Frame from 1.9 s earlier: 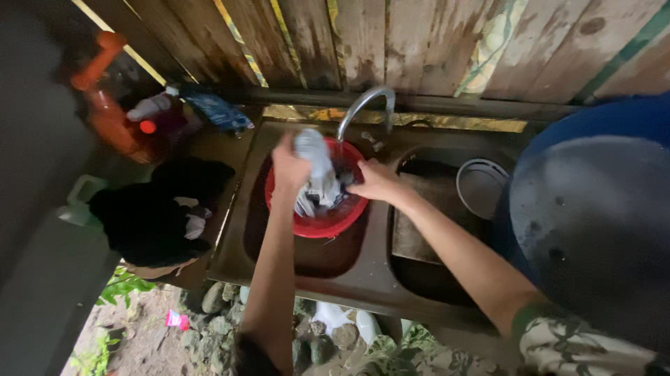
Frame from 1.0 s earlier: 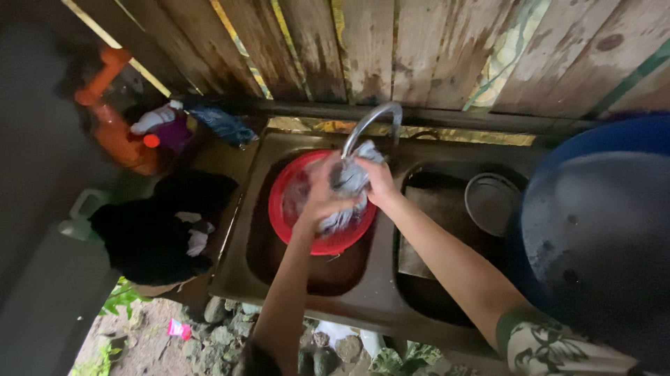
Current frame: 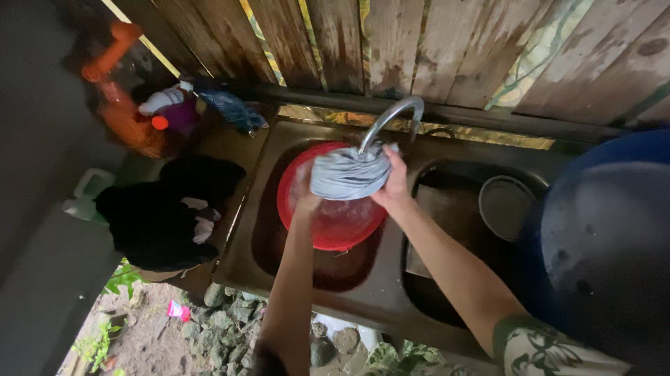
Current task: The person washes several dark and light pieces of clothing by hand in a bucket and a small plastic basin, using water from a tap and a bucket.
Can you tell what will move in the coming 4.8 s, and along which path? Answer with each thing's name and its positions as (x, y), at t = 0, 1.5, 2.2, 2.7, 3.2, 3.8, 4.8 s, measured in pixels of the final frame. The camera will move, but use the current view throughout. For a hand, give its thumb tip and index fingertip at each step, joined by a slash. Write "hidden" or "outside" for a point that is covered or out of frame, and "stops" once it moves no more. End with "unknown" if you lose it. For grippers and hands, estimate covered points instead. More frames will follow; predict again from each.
light grey-blue garment: (350, 173) (353, 176) (355, 178) (351, 174) (354, 182) (368, 179) (369, 170)
left hand: (337, 175)/(331, 163) (346, 165)/(342, 153) (358, 169)/(348, 158) (331, 162)/(338, 157) (356, 173)/(342, 163) (348, 162)/(356, 157) (347, 151)/(345, 151)
right hand: (386, 145)/(368, 146) (374, 153)/(360, 156) (360, 155)/(352, 162) (362, 155)/(359, 149) (365, 157)/(359, 159) (364, 173)/(371, 162) (370, 162)/(380, 150)

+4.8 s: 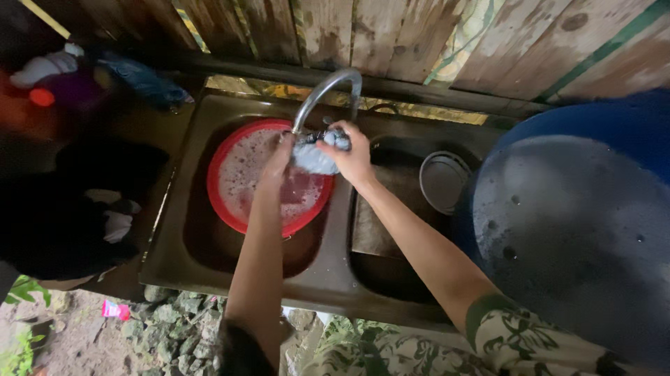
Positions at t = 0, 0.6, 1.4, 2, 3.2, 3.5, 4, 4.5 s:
light grey-blue garment: (317, 153) (292, 156) (296, 157) (322, 148) (229, 166) (177, 156) (130, 126) (129, 132)
left hand: (293, 133)/(292, 133) (293, 139)/(285, 134) (282, 143)/(267, 129) (302, 131)/(289, 127) (213, 173)/(176, 146) (163, 155)/(109, 135) (158, 140)/(134, 125) (161, 155)/(135, 135)
right hand: (317, 144)/(327, 131) (302, 133)/(285, 137) (305, 143)/(303, 140) (320, 141)/(328, 139) (256, 144)/(241, 152) (208, 136)/(201, 146) (164, 119)/(154, 122) (183, 151)/(183, 149)

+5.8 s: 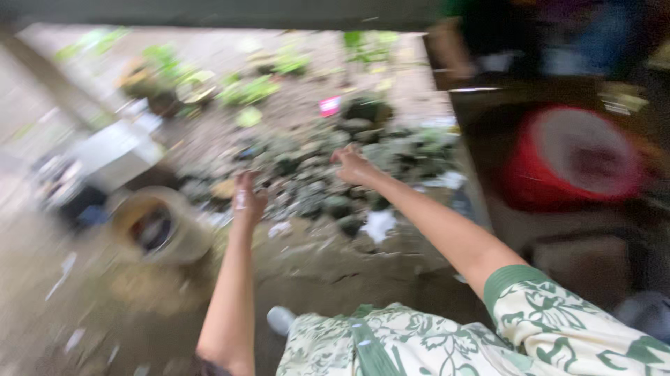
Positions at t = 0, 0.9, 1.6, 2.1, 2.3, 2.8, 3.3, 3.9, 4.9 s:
lavender underwear with purple waistband: hidden hidden hidden hidden hidden hidden (195, 229) (222, 201) (546, 221)
left hand: (261, 194)/(258, 173) (218, 290)/(206, 279) (226, 257)/(216, 251) (232, 251)/(208, 251) (235, 252)/(220, 251) (227, 246)/(206, 248) (242, 260)/(219, 257) (230, 215)/(228, 208) (535, 219)/(539, 213)
right hand: (338, 173)/(334, 160) (243, 241)/(230, 233) (230, 232)/(219, 229) (235, 235)/(218, 237) (241, 233)/(234, 230) (227, 229)/(218, 228) (210, 224)/(213, 223) (226, 180)/(222, 180) (578, 262)/(552, 247)

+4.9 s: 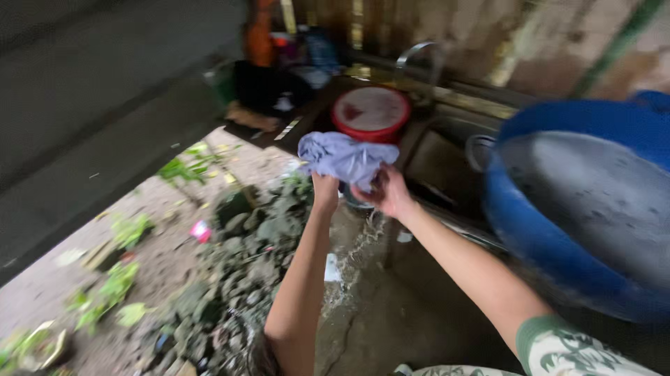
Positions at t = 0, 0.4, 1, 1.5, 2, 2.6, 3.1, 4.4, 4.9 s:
lavender underwear with purple waistband: (345, 160) (398, 118) (387, 114) (384, 131) (392, 142) (365, 124) (372, 118) (381, 113) (367, 127)
left hand: (337, 164)/(337, 159) (379, 115)/(354, 84) (378, 123)/(370, 101) (378, 140)/(374, 130) (372, 152)/(365, 148) (349, 114)/(346, 118) (369, 116)/(365, 121) (375, 120)/(376, 124) (372, 108)/(380, 110)
right hand: (383, 163)/(368, 170) (433, 116)/(421, 112) (391, 104)/(388, 103) (394, 136)/(397, 121) (366, 148)/(368, 146) (371, 116)/(377, 113) (379, 92)/(386, 90) (396, 96)/(395, 96) (373, 98)/(374, 96)

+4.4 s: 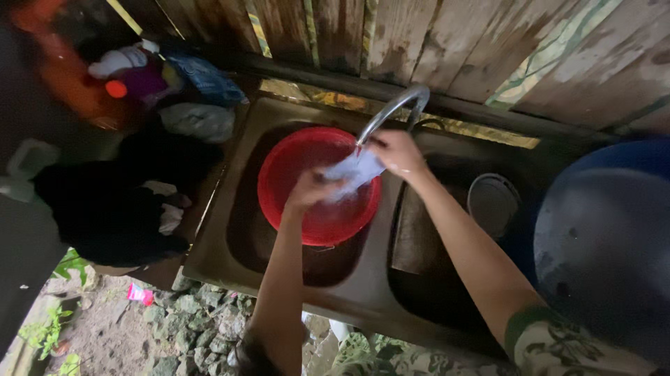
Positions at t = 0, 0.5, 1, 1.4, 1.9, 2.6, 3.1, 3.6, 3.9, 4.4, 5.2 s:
lavender underwear with purple waistband: (351, 173) (335, 200) (319, 196) (322, 192) (325, 187) (320, 179) (324, 190) (328, 204) (337, 223) (340, 237) (326, 205)
left hand: (345, 187)/(346, 184) (334, 158)/(345, 156) (344, 209)/(338, 199) (341, 223)/(336, 218) (297, 159)/(304, 160) (332, 214)/(329, 194) (329, 221)/(321, 209) (299, 193)/(291, 169) (298, 202)/(290, 182) (318, 232)/(296, 215) (268, 177)/(256, 167)
right hand: (371, 148)/(367, 145) (336, 163)/(336, 159) (357, 197)/(360, 189) (326, 200)/(337, 199) (326, 151)/(341, 166) (345, 193)/(339, 181) (319, 197)/(317, 184) (354, 196)/(357, 178) (387, 202)/(390, 186) (369, 223)/(363, 222) (375, 173)/(368, 165)

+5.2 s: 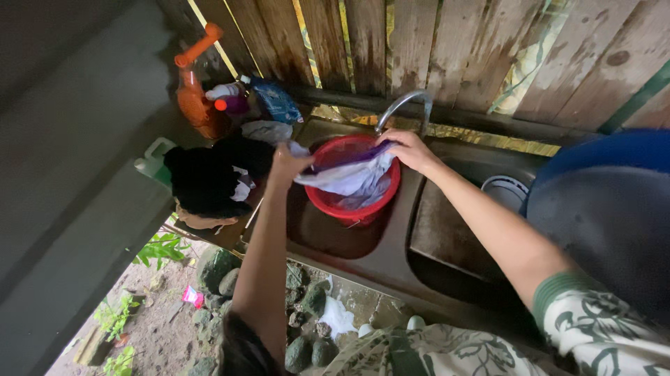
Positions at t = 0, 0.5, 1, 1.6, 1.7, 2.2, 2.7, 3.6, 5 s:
lavender underwear with purple waistband: (351, 175) (350, 177) (362, 175) (346, 183) (348, 183) (361, 183) (366, 156) (388, 169) (391, 155)
left hand: (311, 152)/(303, 147) (297, 151)/(296, 154) (356, 212)/(341, 175) (351, 212)/(339, 196) (350, 207)/(339, 194) (349, 179)/(339, 179) (308, 126)/(317, 123) (391, 173)/(382, 152) (382, 195)/(364, 144)
right hand: (386, 149)/(381, 145) (381, 166)/(385, 156) (362, 204)/(350, 171) (353, 207)/(353, 184) (355, 207)/(354, 185) (379, 169)/(378, 149) (407, 142)/(411, 135) (399, 150)/(391, 151) (414, 152)/(401, 150)

